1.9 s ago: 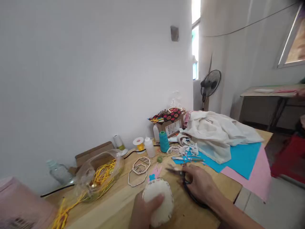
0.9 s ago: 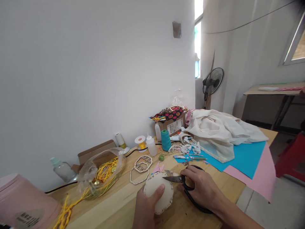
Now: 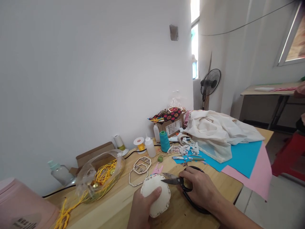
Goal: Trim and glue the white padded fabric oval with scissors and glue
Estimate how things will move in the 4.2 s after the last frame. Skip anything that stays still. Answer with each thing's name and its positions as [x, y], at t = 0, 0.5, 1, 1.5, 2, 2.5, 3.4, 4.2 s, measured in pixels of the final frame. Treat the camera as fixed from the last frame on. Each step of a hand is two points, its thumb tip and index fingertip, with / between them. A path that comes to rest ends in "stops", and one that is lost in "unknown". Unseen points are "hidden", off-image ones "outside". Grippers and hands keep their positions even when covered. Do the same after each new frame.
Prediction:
white padded fabric oval: [156, 195] [157, 195] [158, 191] [153, 194] [154, 193] [153, 198] [153, 184] [157, 185]
large black-handled scissors: [185, 186] [185, 185] [186, 183] [185, 183] [185, 185] [186, 178] [178, 184] [174, 189]
left hand: [162, 186]/[160, 182] [161, 183]/[158, 180] [163, 181]/[159, 179] [159, 183]/[157, 180] [159, 181]/[156, 179] [161, 192]/[158, 187] [163, 185]/[159, 172] [167, 185]/[163, 182]
right hand: [183, 181]/[180, 179] [181, 183]/[179, 180] [183, 181]/[181, 178] [182, 180]/[180, 178] [184, 181]/[179, 179] [185, 175]/[181, 171] [164, 181]/[163, 171] [176, 187]/[166, 175]

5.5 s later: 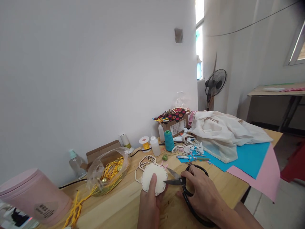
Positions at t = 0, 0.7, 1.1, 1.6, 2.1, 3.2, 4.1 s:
white padded fabric oval: [154, 179] [154, 180] [155, 180] [155, 179] [154, 180] [152, 185] [154, 178]
large black-handled scissors: [186, 188] [187, 187] [186, 188] [187, 186] [190, 181] [193, 174] [187, 185]
left hand: [156, 174]/[156, 170] [157, 174]/[157, 171] [159, 174]/[159, 172] [157, 173]/[158, 172] [159, 173]/[159, 175] [156, 178]/[156, 179] [151, 173]/[152, 168]
right hand: [182, 190]/[182, 180] [182, 190]/[181, 179] [182, 191]/[181, 180] [183, 188]/[182, 180] [184, 181]/[184, 173] [186, 173]/[188, 170] [183, 188]/[184, 180]

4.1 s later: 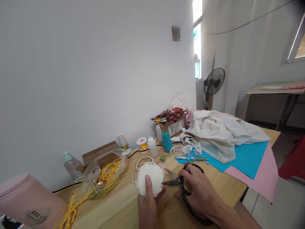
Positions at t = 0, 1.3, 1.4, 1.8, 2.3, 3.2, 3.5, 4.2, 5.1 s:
white padded fabric oval: [151, 181] [148, 182] [148, 182] [150, 181] [153, 184] [105, 184] [124, 176] [159, 184] [152, 178]
large black-handled scissors: [184, 187] [183, 189] [182, 189] [185, 184] [186, 182] [165, 202] [188, 186] [208, 174] [179, 178]
left hand: [148, 176]/[149, 170] [147, 176]/[151, 175] [147, 175]/[150, 174] [149, 176]/[153, 176] [155, 177]/[158, 180] [106, 179]/[105, 176] [126, 172]/[124, 167] [156, 175]/[159, 171] [157, 177]/[155, 169]
right hand: [180, 190]/[181, 182] [178, 193]/[178, 183] [179, 193]/[179, 183] [179, 182]/[182, 179] [181, 180]/[182, 175] [165, 207]/[161, 193] [186, 186]/[178, 174] [198, 164]/[195, 153] [169, 182]/[169, 170]

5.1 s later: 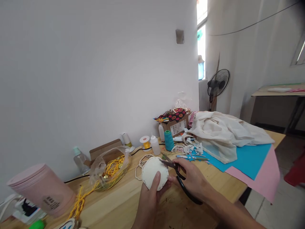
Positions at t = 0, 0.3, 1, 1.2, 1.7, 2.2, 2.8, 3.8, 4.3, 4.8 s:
large black-handled scissors: [180, 174] [185, 182] [184, 183] [184, 183] [185, 184] [186, 182] [186, 180] [185, 182] [187, 178] [190, 173]
left hand: [159, 172]/[157, 165] [155, 171]/[156, 166] [157, 172]/[156, 171] [157, 170]/[155, 169] [156, 172]/[155, 170] [157, 173]/[157, 172] [157, 172]/[156, 171] [158, 171]/[157, 169] [156, 171]/[153, 165] [159, 172]/[160, 169]
right hand: [171, 178]/[171, 167] [179, 187]/[181, 175] [178, 184]/[180, 177] [179, 184]/[180, 179] [178, 183]/[179, 176] [181, 181]/[181, 175] [181, 178]/[182, 173] [181, 179]/[181, 176] [182, 175]/[179, 165] [182, 162]/[177, 156]

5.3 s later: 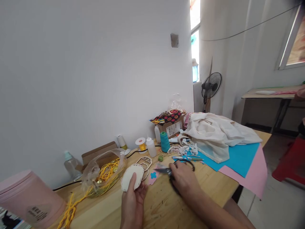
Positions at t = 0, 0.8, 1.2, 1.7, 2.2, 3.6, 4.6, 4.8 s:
white padded fabric oval: [132, 177] [128, 178] [125, 177] [151, 177] [152, 178] [157, 181] [156, 180] [153, 179]
large black-handled scissors: [173, 174] [185, 161] [173, 177] [181, 180] [175, 180] [180, 177] [179, 182] [182, 180]
left hand: [138, 175]/[136, 170] [133, 174]/[131, 171] [130, 175]/[129, 171] [158, 176]/[156, 173] [154, 176]/[154, 174] [154, 173]/[160, 175] [165, 181]/[167, 177] [164, 180]/[168, 181]
right hand: [177, 173]/[172, 169] [185, 160]/[179, 151] [175, 178]/[172, 173] [168, 178]/[165, 170] [169, 179]/[167, 170] [166, 174]/[166, 164] [168, 173]/[165, 167] [177, 182]/[175, 175]

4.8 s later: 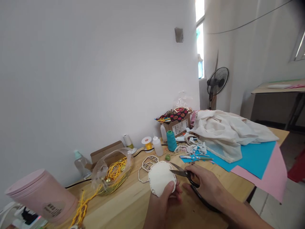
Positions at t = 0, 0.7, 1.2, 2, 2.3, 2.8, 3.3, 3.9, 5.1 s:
white padded fabric oval: [162, 179] [162, 179] [160, 178] [163, 180] [162, 179] [168, 182] [163, 179] [164, 180] [166, 181]
large black-handled scissors: [191, 179] [198, 183] [197, 187] [198, 183] [197, 187] [199, 183] [196, 187] stops
left hand: [174, 180]/[177, 181] [174, 181]/[176, 182] [173, 180]/[173, 181] [177, 181]/[179, 184] [175, 181]/[176, 183] [179, 183]/[183, 187] [175, 180]/[176, 189] [176, 181]/[179, 186] [178, 185]/[181, 189]
right hand: [187, 182]/[184, 174] [197, 181]/[193, 177] [201, 188]/[191, 182] [202, 184]/[193, 178] [198, 187]/[191, 181] [199, 183]/[193, 177] [192, 189]/[191, 180] [192, 188]/[191, 182] [193, 184]/[192, 179]

